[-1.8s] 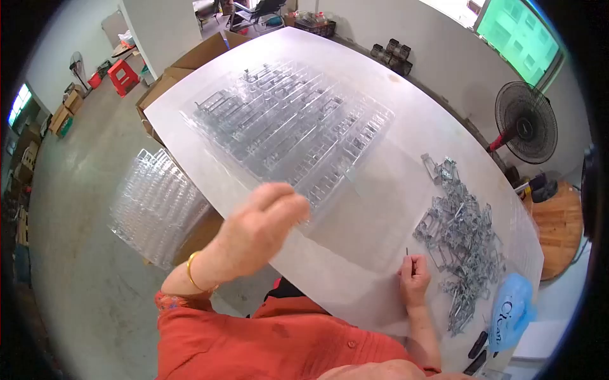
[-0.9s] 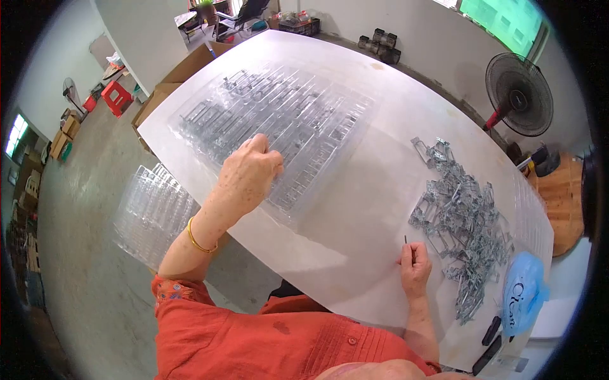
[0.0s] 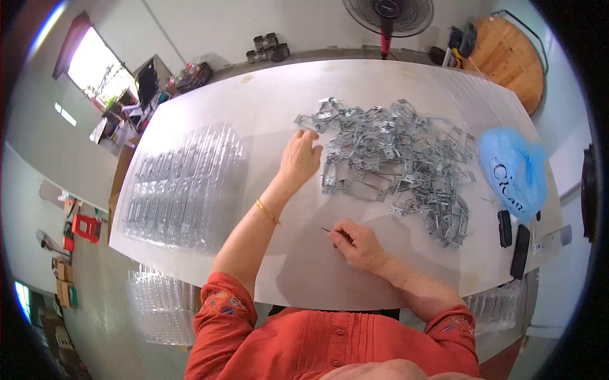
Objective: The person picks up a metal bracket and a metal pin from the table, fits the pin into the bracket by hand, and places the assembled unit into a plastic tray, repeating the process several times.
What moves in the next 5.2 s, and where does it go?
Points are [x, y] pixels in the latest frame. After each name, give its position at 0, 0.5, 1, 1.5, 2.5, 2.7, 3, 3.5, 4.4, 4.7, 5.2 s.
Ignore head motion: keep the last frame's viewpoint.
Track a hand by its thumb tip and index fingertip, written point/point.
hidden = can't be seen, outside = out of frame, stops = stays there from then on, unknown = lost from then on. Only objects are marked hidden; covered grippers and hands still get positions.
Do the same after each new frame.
thin metal pin: [326, 230] [328, 228] [327, 228] [327, 228] [328, 227] [328, 228] [328, 227] [328, 228] [327, 228] [345, 213] [340, 188]
metal frame bracket: [307, 123] [319, 107] hidden hidden hidden hidden hidden hidden [315, 133] [313, 180] [323, 219]
left hand: [319, 147]/[317, 138] [320, 131]/[325, 121] [333, 134]/[330, 127] [352, 136]/[343, 120] [325, 130]/[340, 120] [324, 130]/[336, 120] [323, 124]/[333, 113] [319, 130]/[327, 117] [307, 135]/[311, 135] [315, 173]/[319, 174] [328, 210]/[335, 212]
right hand: [335, 238]/[339, 236] [335, 234]/[340, 232] [335, 234]/[339, 231] [334, 234]/[339, 233] [335, 235]/[342, 232] [335, 236]/[341, 234] [335, 234]/[341, 234] [336, 235]/[342, 233] [335, 235]/[340, 232] [345, 221]/[347, 220] [345, 197]/[346, 193]

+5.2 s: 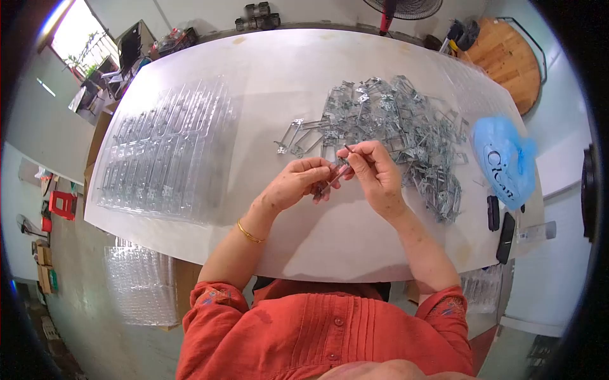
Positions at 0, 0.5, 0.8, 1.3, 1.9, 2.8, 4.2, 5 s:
thin metal pin: [349, 149] [352, 138] [338, 160] [337, 161] [336, 161] [339, 160] [349, 160] [341, 165]
metal frame bracket: [330, 180] [311, 174] [315, 169] [319, 169] [323, 171] [312, 169] [319, 177] [323, 178]
left hand: [332, 172]/[338, 176] [313, 151]/[333, 168] [314, 153]/[333, 168] [320, 160]/[328, 170] [329, 173]/[330, 176] [313, 154]/[330, 167] [321, 162]/[338, 177] [326, 172]/[337, 175]
right hand: [354, 158]/[354, 155] [353, 148]/[353, 148] [344, 164]/[346, 167] [344, 167]/[347, 170] [343, 165]/[343, 168] [344, 166]/[343, 170] [355, 159]/[357, 158] [347, 164]/[351, 179]

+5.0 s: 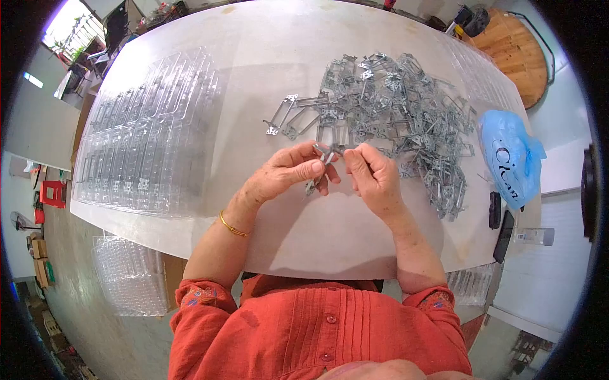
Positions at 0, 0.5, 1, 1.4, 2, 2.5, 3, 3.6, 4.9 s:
thin metal pin: [341, 153] [553, 241] hidden hidden hidden hidden hidden hidden [356, 140]
metal frame bracket: [320, 168] [312, 158] [316, 157] [318, 158] [317, 160] [320, 163] [315, 151] [313, 145] [320, 173]
left hand: [323, 162]/[336, 165] [308, 141]/[325, 146] [309, 148]/[328, 148] [311, 147]/[329, 147] [311, 149]/[329, 147] [315, 153]/[331, 148] [310, 154]/[319, 132] [307, 150]/[312, 128] [319, 158]/[325, 164]
right hand: [349, 153]/[352, 169] [534, 244]/[528, 230] unknown

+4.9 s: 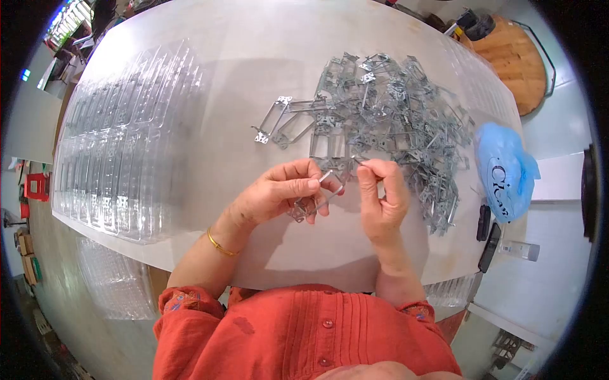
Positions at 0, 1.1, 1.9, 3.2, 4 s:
thin metal pin: [358, 161] [341, 179] [364, 168] [349, 202] [345, 177]
metal frame bracket: [316, 196] [318, 190] [327, 200] [327, 201] [315, 186]
left hand: [317, 180]/[321, 186] [319, 190]/[315, 181] [326, 211]/[327, 202] [321, 208]/[320, 203] [312, 178]/[311, 187]
right hand: [362, 170]/[365, 166] [348, 182]/[350, 181] [366, 171]/[361, 173] [349, 181]/[342, 192] [359, 182]/[366, 178]

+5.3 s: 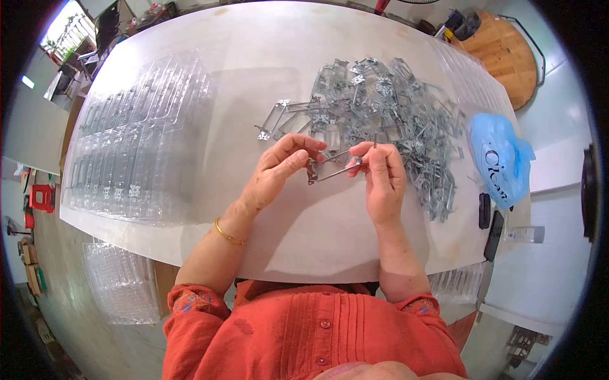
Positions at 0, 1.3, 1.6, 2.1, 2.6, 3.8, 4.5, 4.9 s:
thin metal pin: [375, 141] [370, 153] [362, 153] [347, 153] [331, 153] [334, 151] [332, 153] [343, 147]
metal frame bracket: [334, 166] [343, 174] [321, 174] [146, 144] [145, 88] hidden hidden hidden
metal frame bracket: [272, 120] [272, 120] [272, 120] [272, 120] [272, 120] [272, 120] [273, 103] [324, 156]
left hand: [312, 156]/[320, 146] [328, 181]/[328, 175] [322, 179]/[321, 169] [141, 140]/[143, 134] [135, 100]/[140, 98] [252, 147]/[248, 132] [275, 121]/[269, 119] [313, 160]/[316, 162]
right hand: [378, 153]/[365, 156] [389, 142]/[380, 146] [376, 148]/[366, 155] [346, 160]/[341, 170] [338, 161]/[336, 174] [341, 159]/[337, 169] [335, 161]/[333, 171] [365, 147]/[363, 144]

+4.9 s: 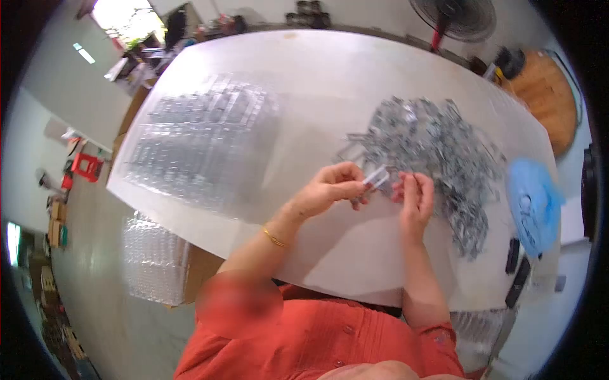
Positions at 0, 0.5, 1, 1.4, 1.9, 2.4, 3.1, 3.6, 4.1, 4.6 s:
thin metal pin: [390, 177] [402, 171] [386, 181] [384, 184] [379, 183] [381, 188] [380, 181] [378, 183] [378, 188] [380, 195]
metal frame bracket: [373, 182] [370, 195] [359, 186] [362, 184] [354, 187] [359, 194] [350, 183] [355, 184] [359, 192] [361, 197]
left hand: [363, 184]/[366, 186] [363, 187]/[363, 195] [355, 173]/[357, 181] [358, 180]/[360, 178] [357, 190]/[357, 182] [356, 201]/[356, 196] [348, 174]/[349, 186] [350, 178]/[349, 188] [352, 190]/[344, 199] [354, 198]/[343, 204]
right hand: [409, 179]/[408, 176] [399, 183]/[401, 181] [392, 191]/[392, 193] [388, 193]/[389, 197] [386, 193]/[386, 198] [386, 193]/[380, 190] [390, 186]/[388, 190] [381, 191]/[381, 195] [386, 187]/[374, 186] [392, 186]/[373, 190]

